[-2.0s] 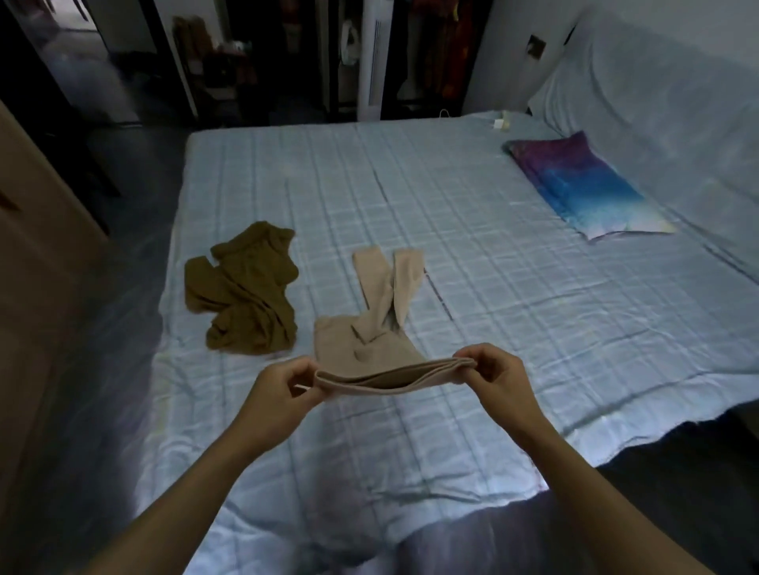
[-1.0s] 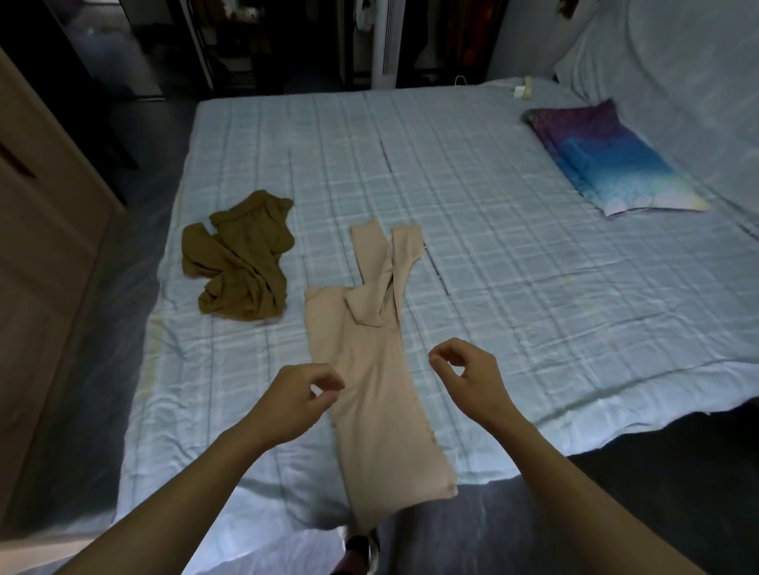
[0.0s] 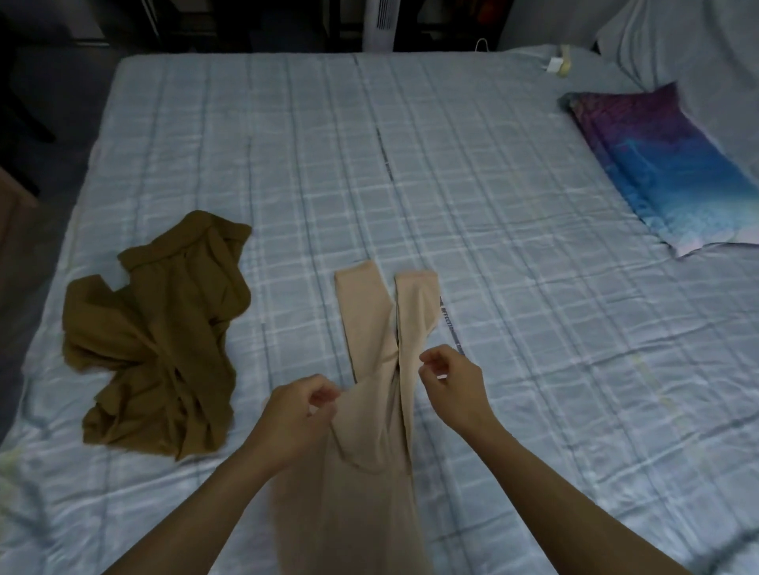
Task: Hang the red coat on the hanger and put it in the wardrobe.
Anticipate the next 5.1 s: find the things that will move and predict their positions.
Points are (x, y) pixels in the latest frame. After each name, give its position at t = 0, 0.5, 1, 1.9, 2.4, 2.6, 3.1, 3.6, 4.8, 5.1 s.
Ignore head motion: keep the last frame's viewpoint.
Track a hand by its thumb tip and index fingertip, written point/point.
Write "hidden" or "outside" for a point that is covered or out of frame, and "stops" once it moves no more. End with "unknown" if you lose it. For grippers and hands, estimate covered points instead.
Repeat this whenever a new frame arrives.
beige garment: (362, 456) (362, 456) (372, 437) (423, 376) (443, 411) (401, 447) (367, 465) (386, 441) (479, 422) (470, 408)
left hand: (335, 403)/(344, 397) (358, 308)/(363, 303) (364, 281)/(354, 282) (467, 247)/(464, 244) (487, 323)/(487, 309) (461, 336)/(462, 329) (376, 414)/(377, 403) (391, 423)/(383, 411) (524, 386)/(524, 390) (491, 386)/(490, 367)
right hand: (427, 366)/(421, 360) (402, 299)/(410, 287) (418, 286)/(418, 291) (475, 250)/(470, 249) (566, 288)/(569, 280) (555, 334)/(574, 330) (469, 413)/(474, 389) (488, 408)/(490, 388) (576, 368)/(588, 369) (584, 373)/(600, 373)

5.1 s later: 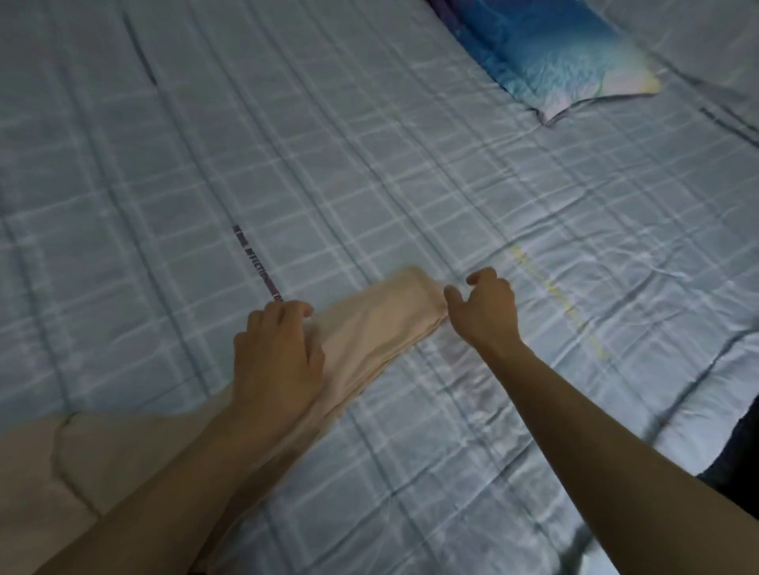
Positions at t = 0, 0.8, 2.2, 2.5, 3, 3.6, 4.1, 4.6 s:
beige garment: (332, 373) (337, 371) (177, 454) (119, 499) outside outside outside outside
left hand: (313, 344)/(310, 315) (320, 329)/(324, 319) (312, 378)/(299, 339) (224, 483)/(193, 434) outside outside outside outside
right hand: (447, 286)/(470, 280) (405, 284)/(403, 280) (408, 273)/(413, 261) (320, 380)/(316, 360) outside outside outside outside/(91, 509)

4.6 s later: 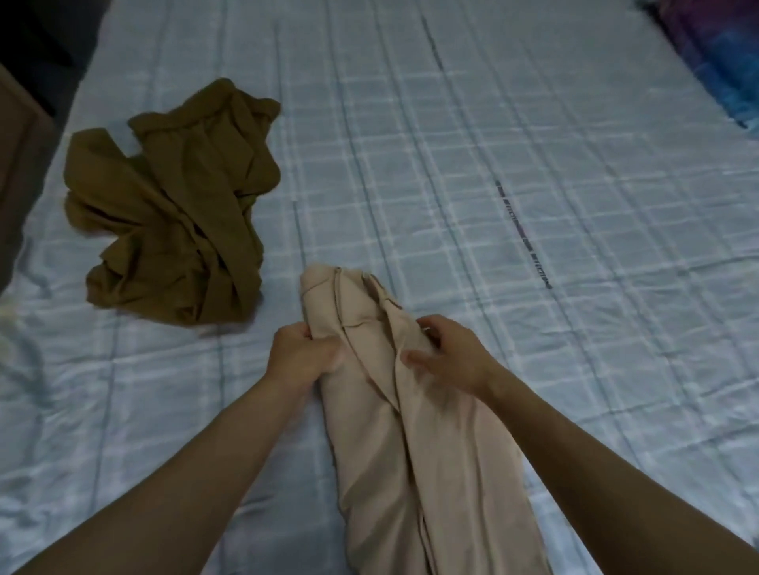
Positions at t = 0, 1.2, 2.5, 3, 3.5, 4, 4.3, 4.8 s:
beige garment: (409, 427) (420, 296) (439, 430) (433, 414) (436, 439) (437, 432) (447, 424) (467, 509)
left hand: (341, 341)/(337, 336) (390, 157)/(382, 142) (429, 472)/(428, 453) (428, 453)/(416, 393) (392, 396)/(348, 370) (402, 367)/(383, 354) (406, 368)/(393, 340) (372, 552)/(398, 548)
right hand: (400, 353)/(411, 327) (443, 194)/(448, 181) (471, 436)/(469, 403) (434, 460)/(440, 390) (470, 386)/(506, 335) (467, 367)/(511, 325) (495, 369)/(498, 328) (548, 509)/(534, 500)

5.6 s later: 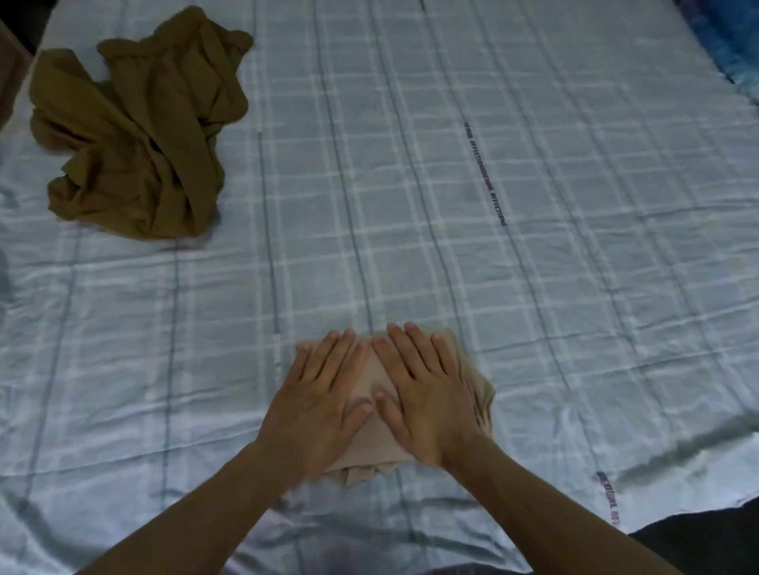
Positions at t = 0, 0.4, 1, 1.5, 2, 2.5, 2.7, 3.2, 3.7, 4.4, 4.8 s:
beige garment: (374, 409) (379, 397) (347, 360) hidden hidden hidden hidden hidden hidden hidden hidden
left hand: (366, 400)/(357, 346) (366, 371)/(353, 327) (306, 335)/(306, 320) unknown
right hand: (379, 387)/(383, 341) (393, 362)/(394, 326) (362, 343)/(371, 297) unknown

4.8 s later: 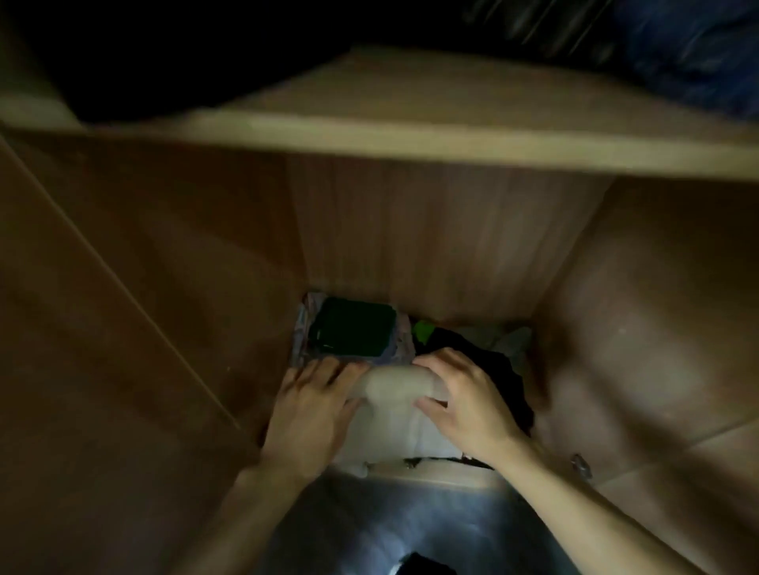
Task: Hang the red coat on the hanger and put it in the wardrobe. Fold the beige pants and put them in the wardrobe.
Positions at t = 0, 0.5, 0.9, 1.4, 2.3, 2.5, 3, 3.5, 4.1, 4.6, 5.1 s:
beige garment: (391, 413) (370, 422) (363, 428) (363, 403) (377, 408) stops
left hand: (359, 400)/(366, 370) (350, 407)/(357, 391) (347, 403)/(355, 385) (359, 410)/(355, 398) (365, 415)/(356, 401) (363, 415)/(357, 385) (397, 289)/(366, 248) unknown
right hand: (411, 400)/(410, 364) (382, 409)/(380, 390) (374, 411)/(373, 396) (370, 406)/(373, 388) (387, 409)/(396, 377) (406, 392)/(412, 355) (662, 340)/(579, 213) unknown

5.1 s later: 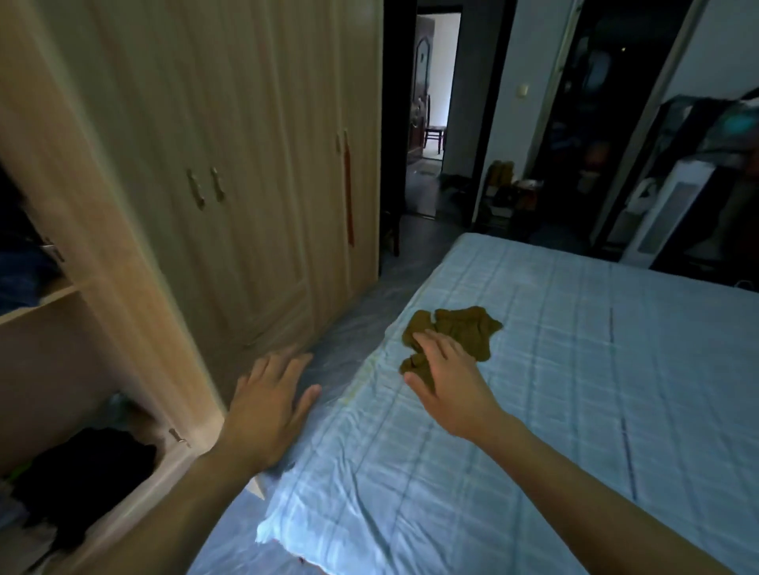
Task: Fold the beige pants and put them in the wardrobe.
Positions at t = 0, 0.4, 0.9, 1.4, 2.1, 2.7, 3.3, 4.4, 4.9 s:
olive-brown pants: (457, 332) (457, 332) (457, 332) (457, 332) (457, 332) (458, 337) (478, 280) (497, 236) (481, 243)
left hand: (317, 384)/(307, 364) (436, 357)/(421, 334) (452, 296)/(444, 293) (456, 286)/(450, 286) (456, 315)/(456, 305) (462, 317)/(457, 308) (480, 256)/(476, 254) (516, 167)/(519, 165) (483, 154)/(487, 150)
right hand: (407, 369)/(419, 333) (515, 354)/(527, 325) (506, 312)/(521, 294) (499, 289)/(510, 277) (481, 310)/(486, 303) (472, 321)/(478, 319) (501, 276)/(499, 274) (507, 259)/(521, 236) (520, 272)/(523, 274)

